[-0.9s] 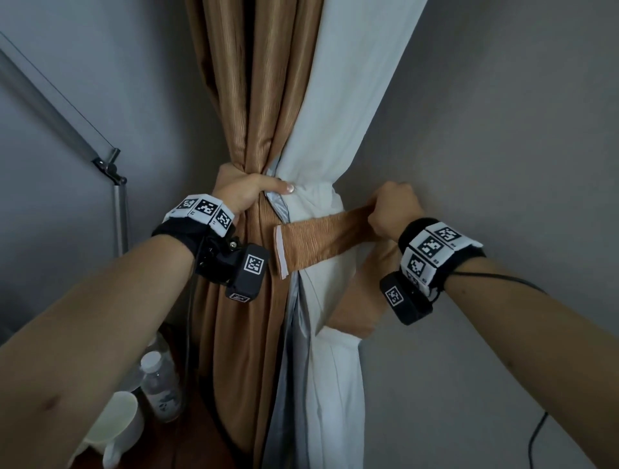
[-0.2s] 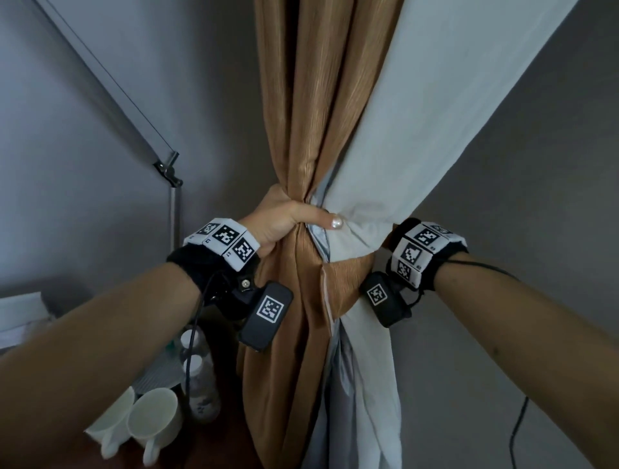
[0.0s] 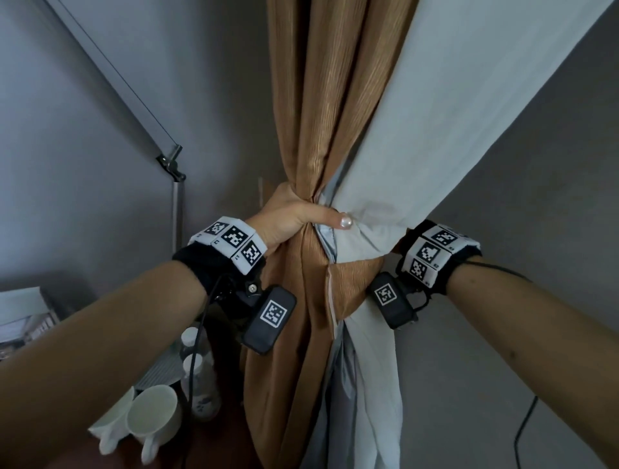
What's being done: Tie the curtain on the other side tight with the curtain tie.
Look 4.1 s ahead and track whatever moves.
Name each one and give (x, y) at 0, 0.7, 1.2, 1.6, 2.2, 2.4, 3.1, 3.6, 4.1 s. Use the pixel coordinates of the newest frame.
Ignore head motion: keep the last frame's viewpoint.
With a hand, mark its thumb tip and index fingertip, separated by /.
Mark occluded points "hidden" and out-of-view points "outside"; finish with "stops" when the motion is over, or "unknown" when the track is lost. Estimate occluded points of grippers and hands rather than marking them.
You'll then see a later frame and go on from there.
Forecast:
brown fabric curtain tie: hidden hidden (381, 284) (387, 277) (375, 262) (374, 264) (373, 263) (358, 260) (355, 264)
brown and white curtains: hidden hidden (362, 231) (359, 231) (356, 226) (354, 227) (356, 234) (351, 231) (345, 236)

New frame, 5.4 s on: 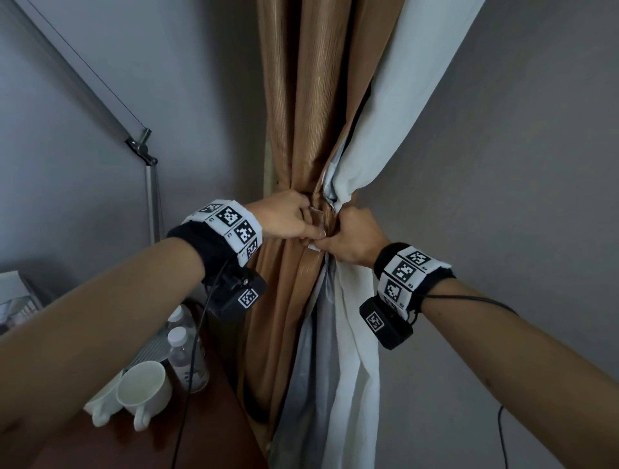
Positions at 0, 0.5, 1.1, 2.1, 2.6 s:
left hand: (324, 231)/(310, 227) (306, 232)/(300, 241) (315, 230)/(300, 238) (328, 202)/(302, 225) (317, 200)/(306, 221)
right hand: (310, 237)/(332, 236) (317, 239)/(327, 239) (320, 253)/(324, 254) (312, 232)/(324, 234) (343, 227)/(341, 230)

